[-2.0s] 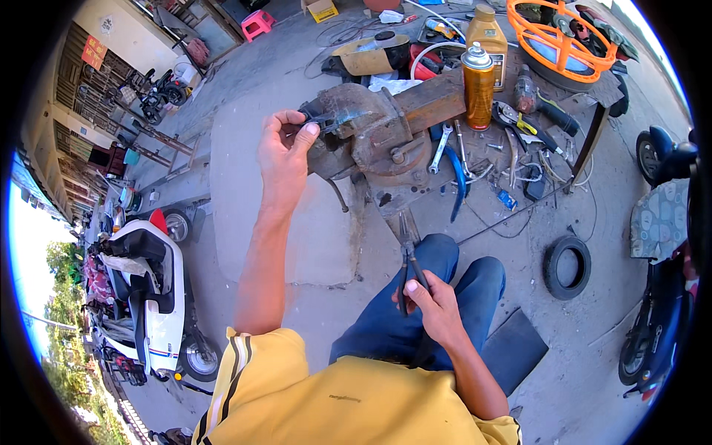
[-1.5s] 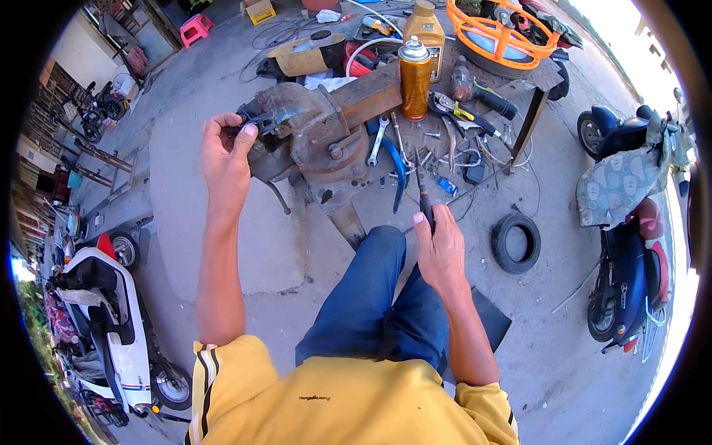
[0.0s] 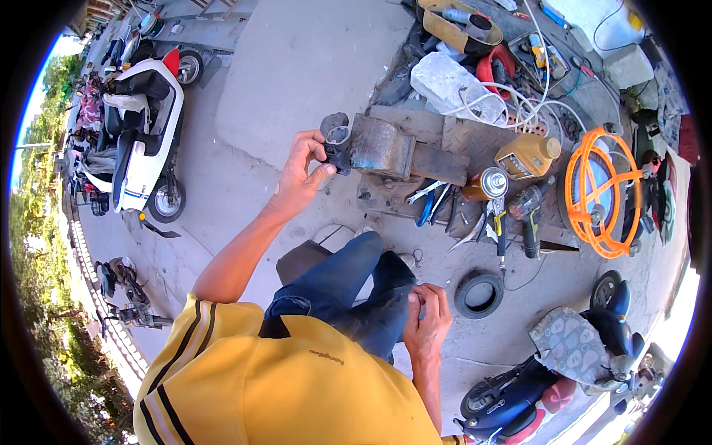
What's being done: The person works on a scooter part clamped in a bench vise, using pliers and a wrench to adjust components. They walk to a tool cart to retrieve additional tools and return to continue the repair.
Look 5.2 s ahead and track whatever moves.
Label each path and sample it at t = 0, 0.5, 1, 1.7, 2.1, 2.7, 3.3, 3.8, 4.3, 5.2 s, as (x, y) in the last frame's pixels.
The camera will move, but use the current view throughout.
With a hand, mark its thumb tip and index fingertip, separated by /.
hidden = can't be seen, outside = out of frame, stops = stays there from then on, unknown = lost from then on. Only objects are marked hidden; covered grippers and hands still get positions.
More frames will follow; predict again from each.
left hand: (332, 170)/(322, 158) (354, 179)/(344, 168) (244, 147)/(245, 143) (231, 73)/(235, 70) (192, 139)/(195, 142) (210, 3)/(214, 1) outside outside unknown
right hand: (417, 297)/(420, 293) (385, 240)/(390, 229) (327, 122)/(352, 113) (309, 68)/(323, 68) (322, 38)/(326, 41) (276, 52)/(274, 56) outside unknown

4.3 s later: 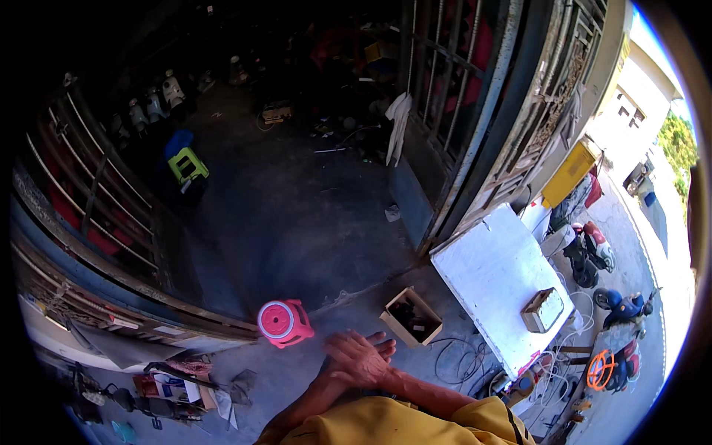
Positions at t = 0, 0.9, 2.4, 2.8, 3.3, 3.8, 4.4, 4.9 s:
black-framed eyeglasses: hidden hidden hidden hidden hidden (364, 52) (335, 102) (317, 175)
left hand: (362, 328)/(374, 322) (291, 146)/(287, 147) (407, 4)/outside (412, 3)/(419, 1) (398, 1)/outside (369, 47)/(370, 45) (343, 95)/(346, 92) (325, 166)/(326, 171)
right hand: (330, 374)/(324, 342) (367, 210)/(368, 211) (362, 163)/(361, 163) (361, 156)/(362, 158) (352, 136)/(354, 138) (350, 75)/(357, 71) (321, 113)/(325, 108) (299, 186)/(300, 183)

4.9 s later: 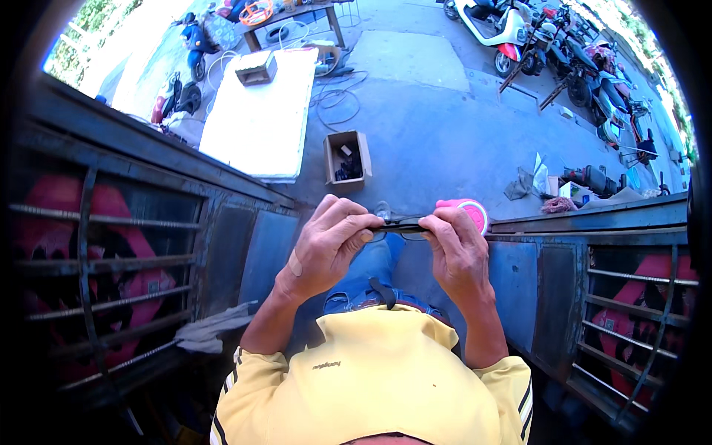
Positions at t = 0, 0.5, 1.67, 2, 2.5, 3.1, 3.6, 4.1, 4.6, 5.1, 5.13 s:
black-framed eyeglasses: (395, 226) (446, 90) outside outside outside hidden hidden hidden hidden hidden hidden
left hand: (373, 235)/(378, 222) (426, 95)/(434, 84) outside outside outside outside outside outside outside outside outside
right hand: (426, 232)/(428, 222) (475, 99)/(477, 94) outside outside outside outside outside outside outside outside/(330, 1) outside/(330, 2)

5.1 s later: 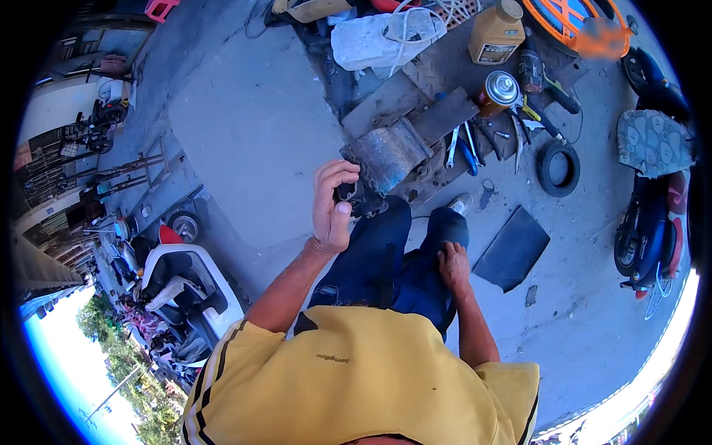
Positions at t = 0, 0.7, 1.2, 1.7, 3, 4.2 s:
black-handled long-nose pliers: (486, 133) (486, 133) (486, 133) (486, 133) hidden (452, 252)
left hand: (347, 204)/(354, 179) (330, 182)/(347, 150) (333, 187)/(343, 152) (329, 192)/(337, 156) (340, 188)/(346, 151) (344, 187)/(348, 150)
right hand: (441, 253)/(445, 244) (454, 222)/(458, 214) (458, 218)/(460, 214) (468, 218)/(474, 210) (479, 125)/(487, 117) (456, 267)/(464, 260)

